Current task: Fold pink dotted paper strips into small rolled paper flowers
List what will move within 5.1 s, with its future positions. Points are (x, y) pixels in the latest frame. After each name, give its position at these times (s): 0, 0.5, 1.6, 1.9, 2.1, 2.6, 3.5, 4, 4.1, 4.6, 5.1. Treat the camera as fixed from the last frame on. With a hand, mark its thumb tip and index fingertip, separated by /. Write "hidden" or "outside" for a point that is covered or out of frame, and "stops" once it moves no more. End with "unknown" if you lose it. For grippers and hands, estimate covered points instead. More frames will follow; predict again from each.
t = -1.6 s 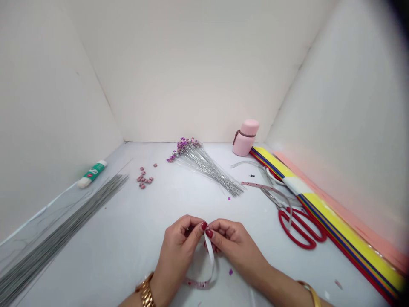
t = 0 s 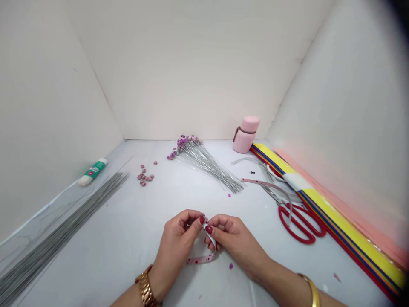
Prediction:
pink dotted paper strip: (212, 240) (214, 237) (210, 239) (208, 238) (210, 235) (213, 237) (207, 227) (206, 226) (207, 226) (212, 236) (213, 231)
left hand: (202, 218)/(206, 220) (201, 223)/(210, 225) (203, 224)/(209, 223) (205, 227)/(214, 222) (202, 220)/(208, 215) (209, 221)/(212, 230) (205, 220)/(205, 222) (208, 221)/(207, 222) (207, 220)/(206, 217) (202, 223)/(207, 225) (201, 226)/(212, 222)
right hand: (208, 223)/(206, 232) (211, 220)/(208, 230) (208, 223)/(208, 232) (210, 219)/(205, 221) (210, 220)/(206, 224) (210, 222)/(209, 235) (209, 224)/(208, 233) (208, 223)/(207, 233) (208, 224)/(207, 234) (208, 223)/(208, 234) (212, 220)/(207, 228)

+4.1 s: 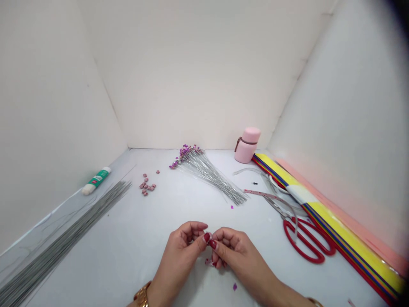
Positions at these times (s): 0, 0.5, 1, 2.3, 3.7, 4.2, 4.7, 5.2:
pink dotted paper strip: (210, 240) (215, 251) (217, 246) (211, 251) (216, 252) (216, 246) stops
left hand: (209, 234)/(209, 230) (205, 237)/(210, 239) (204, 240)/(215, 236) (206, 242)/(217, 238) (204, 236)/(212, 239) (211, 235)/(216, 236) (205, 237)/(211, 237) (208, 236)/(216, 234)
right hand: (211, 238)/(210, 249) (212, 237)/(211, 249) (215, 235)/(210, 243) (213, 232)/(208, 237) (214, 233)/(211, 243) (215, 232)/(209, 240) (213, 235)/(211, 247) (213, 235)/(208, 245)

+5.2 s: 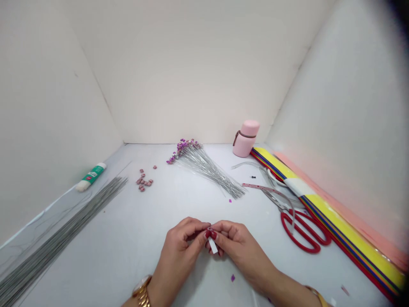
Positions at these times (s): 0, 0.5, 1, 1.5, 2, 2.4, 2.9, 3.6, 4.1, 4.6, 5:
pink dotted paper strip: (212, 241) (207, 234) (207, 235) (212, 233) (209, 231) (208, 232) (207, 230) (207, 230) stops
right hand: (211, 230)/(206, 239) (208, 233)/(205, 241) (207, 236)/(205, 244) (213, 227)/(210, 234) (209, 230)/(209, 239) (210, 231)/(209, 241) (210, 234)/(207, 248) (209, 235)/(209, 251) (210, 229)/(209, 246) (211, 235)/(208, 227) (213, 234)/(211, 239)

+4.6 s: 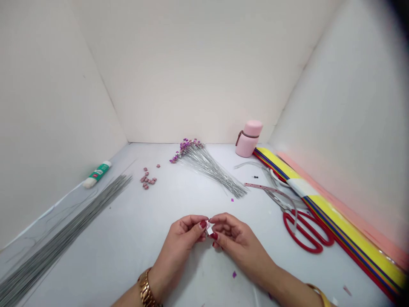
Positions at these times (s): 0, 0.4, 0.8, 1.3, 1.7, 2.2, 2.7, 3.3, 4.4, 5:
left hand: (207, 222)/(210, 223) (211, 226)/(213, 226) (212, 227)/(215, 226) (212, 227)/(215, 225) (213, 228)/(215, 225) (216, 231)/(224, 233) (215, 230)/(224, 228) (208, 222)/(214, 225) (213, 225)/(219, 234) (213, 227)/(214, 226)
right hand: (214, 232)/(210, 225) (216, 231)/(213, 236) (215, 228)/(217, 233) (215, 227)/(217, 224) (215, 228)/(216, 222) (214, 228)/(215, 224) (215, 223)/(216, 239) (213, 229)/(214, 245) (214, 226)/(214, 240) (216, 223)/(216, 234)

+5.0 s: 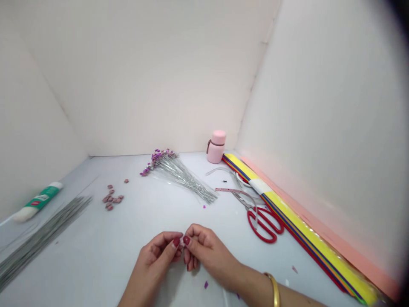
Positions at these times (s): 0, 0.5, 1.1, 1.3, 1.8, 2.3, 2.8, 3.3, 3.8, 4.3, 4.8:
left hand: (181, 240)/(184, 239) (179, 239)/(182, 237) (179, 237)/(181, 237) (175, 242)/(183, 238) (176, 246)/(186, 240) (177, 249)/(183, 248) (174, 249)/(182, 238) (176, 247)/(183, 247) (173, 238)/(179, 238) (176, 244)/(184, 237) (178, 248)/(183, 250)
right hand: (184, 236)/(186, 247) (183, 244)/(181, 249) (183, 244)/(181, 253) (183, 242)/(181, 250) (184, 243)/(176, 245) (184, 245)/(176, 248) (186, 242)/(177, 243) (186, 244)/(177, 247) (187, 237)/(179, 231) (184, 240)/(177, 242) (183, 244)/(176, 251)

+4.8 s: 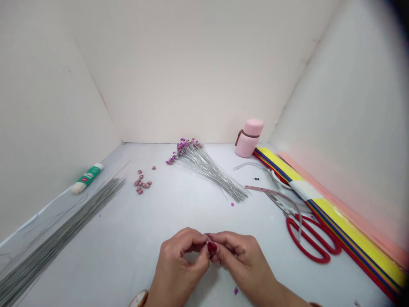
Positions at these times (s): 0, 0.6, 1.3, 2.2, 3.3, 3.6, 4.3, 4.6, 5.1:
pink dotted paper strip: (208, 240) (209, 236) (210, 239) (210, 236) (210, 237) (209, 231) (210, 234) (210, 234) (211, 238)
left hand: (208, 246)/(214, 251) (211, 238)/(215, 237) (208, 246)/(213, 244) (207, 239)/(214, 235) (208, 246)/(215, 244) (206, 238)/(212, 239) (209, 238)/(217, 232) (208, 242)/(216, 233) (208, 244)/(217, 241)
right hand: (214, 244)/(205, 249) (215, 239)/(206, 244) (215, 242)/(208, 246) (215, 237)/(208, 236) (218, 241)/(207, 242) (218, 239)/(206, 234) (216, 235)/(209, 234) (216, 239)/(208, 231) (216, 241)/(206, 240)

